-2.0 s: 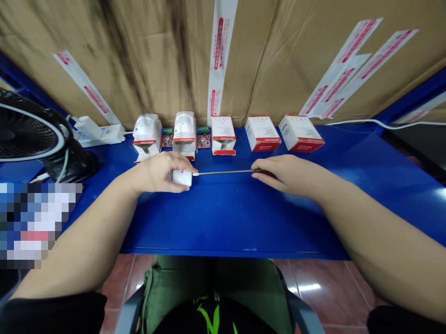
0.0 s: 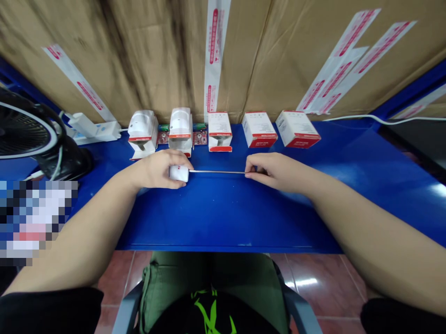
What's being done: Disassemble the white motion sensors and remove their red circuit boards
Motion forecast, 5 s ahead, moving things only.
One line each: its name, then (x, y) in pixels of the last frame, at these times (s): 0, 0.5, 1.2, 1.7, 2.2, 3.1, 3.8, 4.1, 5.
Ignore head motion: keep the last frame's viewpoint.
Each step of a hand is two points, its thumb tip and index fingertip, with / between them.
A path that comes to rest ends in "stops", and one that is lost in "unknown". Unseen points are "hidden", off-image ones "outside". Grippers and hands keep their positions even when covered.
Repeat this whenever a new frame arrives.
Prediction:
black and yellow screwdriver: (251, 173) (250, 171) (249, 176) (254, 172) (262, 171) (290, 170) (307, 173) stops
white sensor front cover: (174, 173) (174, 172) (174, 172) (173, 173) (180, 171) (170, 171) (157, 173) (157, 173) (188, 168)
left hand: (184, 183)/(191, 174) (185, 183)/(190, 174) (185, 184)/(191, 174) (187, 184)/(190, 175) (198, 176)/(194, 177) (173, 183)/(182, 159) unknown
right hand: (246, 175)/(250, 178) (241, 172)/(238, 175) (241, 178)/(242, 181) (245, 173)/(239, 177) (250, 172)/(244, 176) (278, 176)/(280, 172) unknown

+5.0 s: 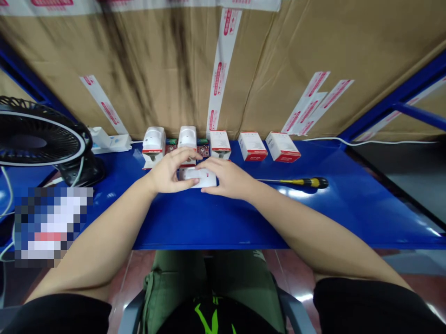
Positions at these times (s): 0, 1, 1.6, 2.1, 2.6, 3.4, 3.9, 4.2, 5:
white sensor front cover: (199, 177) (218, 172) (237, 194) stops
white sensor back plate: hidden (216, 184) (204, 170) (213, 172) (214, 172) (215, 169) (214, 173) (215, 174) (219, 170)
red circuit board: hidden hidden (204, 169) (213, 171) (213, 172) (213, 170) (215, 172) (216, 173) (219, 169)
left hand: (198, 183)/(203, 163) (209, 189)/(211, 158) (202, 180)/(203, 163) (214, 185)/(210, 167) (214, 185)/(210, 167) (212, 180)/(214, 167) (215, 188)/(211, 171) (217, 189)/(209, 172) (212, 178)/(208, 159)
right hand: (200, 190)/(193, 173) (219, 181)/(219, 165) (238, 205)/(233, 189) (221, 182)/(216, 163) (223, 181)/(224, 168) (229, 183)/(230, 166) (225, 184)/(223, 163) (224, 185)/(223, 166) (238, 169)/(240, 163)

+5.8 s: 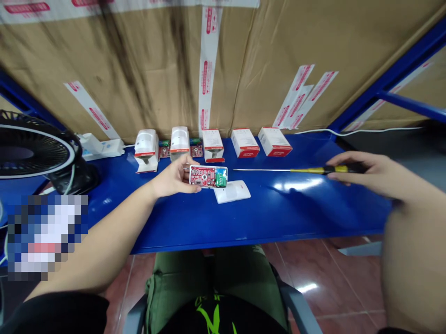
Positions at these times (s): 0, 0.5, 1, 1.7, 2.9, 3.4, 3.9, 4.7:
black and yellow screwdriver: (307, 170) (371, 157) (258, 190) (280, 143) hidden (224, 136) hidden (219, 131)
white sensor back plate: (208, 177) (191, 199) (204, 203) (216, 194) stops
red circuit board: (208, 176) (191, 198) (204, 203) (216, 193) stops
left hand: (199, 191)/(193, 171) (179, 210)/(183, 188) (193, 216)/(190, 195) (211, 208)/(206, 186) (210, 208)/(203, 199) stops
right hand: (323, 170)/(327, 165) (387, 104)/(376, 136) (232, 199)/(225, 188) (249, 121)/(258, 115) unknown

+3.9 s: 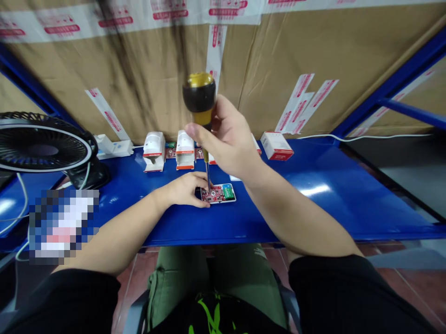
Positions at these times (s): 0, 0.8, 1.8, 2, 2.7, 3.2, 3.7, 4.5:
black and yellow screwdriver: (204, 139) (219, 134) (210, 138) (200, 142) (213, 134) (226, 121) (249, 101) (277, 186)
left hand: (210, 207)/(207, 198) (211, 207)/(208, 197) (211, 207)/(209, 196) (211, 207)/(210, 197) (210, 207)/(210, 197) (210, 207)/(211, 196) (209, 183)/(209, 185) (206, 184)/(211, 180)
right hand: (173, 125)/(191, 119) (211, 110)/(204, 112) (204, 106)/(200, 115) (191, 122)/(186, 121) (209, 88)/(183, 117) (218, 88)/(215, 100) (254, 55)/(234, 83) (256, 190)/(257, 191)

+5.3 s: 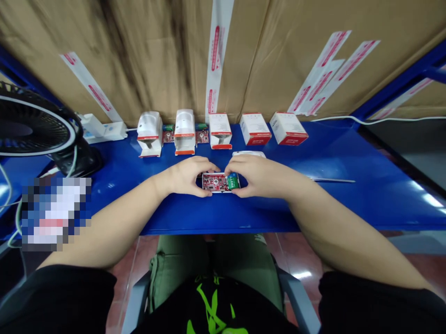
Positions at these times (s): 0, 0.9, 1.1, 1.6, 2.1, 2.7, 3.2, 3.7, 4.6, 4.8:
white sensor front cover: (249, 156) (249, 156) (249, 156) (249, 156) (249, 156) (249, 156) (249, 156) (249, 155) (231, 158) (187, 209)
red circuit board: (221, 182) (247, 149) (239, 152) (219, 167) (213, 166) (208, 168) (204, 163) (189, 164) (173, 140) (168, 138)
left hand: (211, 195)/(219, 176) (208, 200)/(220, 170) (215, 191)/(220, 143) (215, 173)/(217, 151) (218, 190)/(224, 152) (213, 179)/(223, 162) (213, 170)/(212, 159) (207, 145)/(198, 146) (174, 132)/(170, 126) (167, 129)/(165, 122)
right hand: (233, 188)/(226, 181) (254, 146)/(267, 136) (243, 153)/(260, 143) (223, 178)/(212, 166) (213, 175)/(228, 156) (216, 175)/(214, 164) (216, 176)/(215, 163) (233, 157)/(233, 154) (221, 172)/(221, 153) (182, 227)/(179, 206)

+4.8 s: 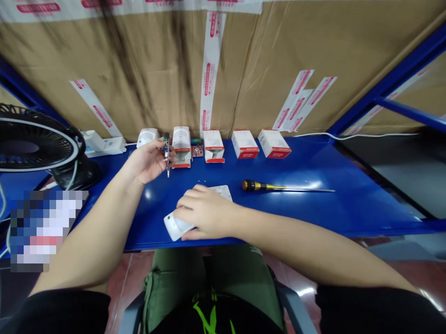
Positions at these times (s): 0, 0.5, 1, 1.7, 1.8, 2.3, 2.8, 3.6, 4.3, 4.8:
white sensor front cover: (184, 221) (160, 215) stops
red circuit board: (167, 154) (165, 151) (196, 169) (202, 185) (204, 186) (234, 169) (233, 166) (231, 165) (230, 155) (228, 149)
left hand: (167, 146)/(165, 140) (174, 144)/(167, 143) (196, 163)/(190, 156) (201, 181)/(195, 165) (201, 181)/(198, 165) (194, 170)/(193, 160) (196, 171)/(195, 163) (199, 173)/(197, 165) stops
right hand: (180, 239)/(176, 218) (150, 201)/(152, 197) (192, 184)/(188, 164) (203, 204)/(195, 191) (205, 205)/(196, 192) (233, 180)/(227, 172) (232, 177)/(226, 170) (232, 173)/(228, 165) (233, 162)/(225, 149) (228, 157)/(221, 139)

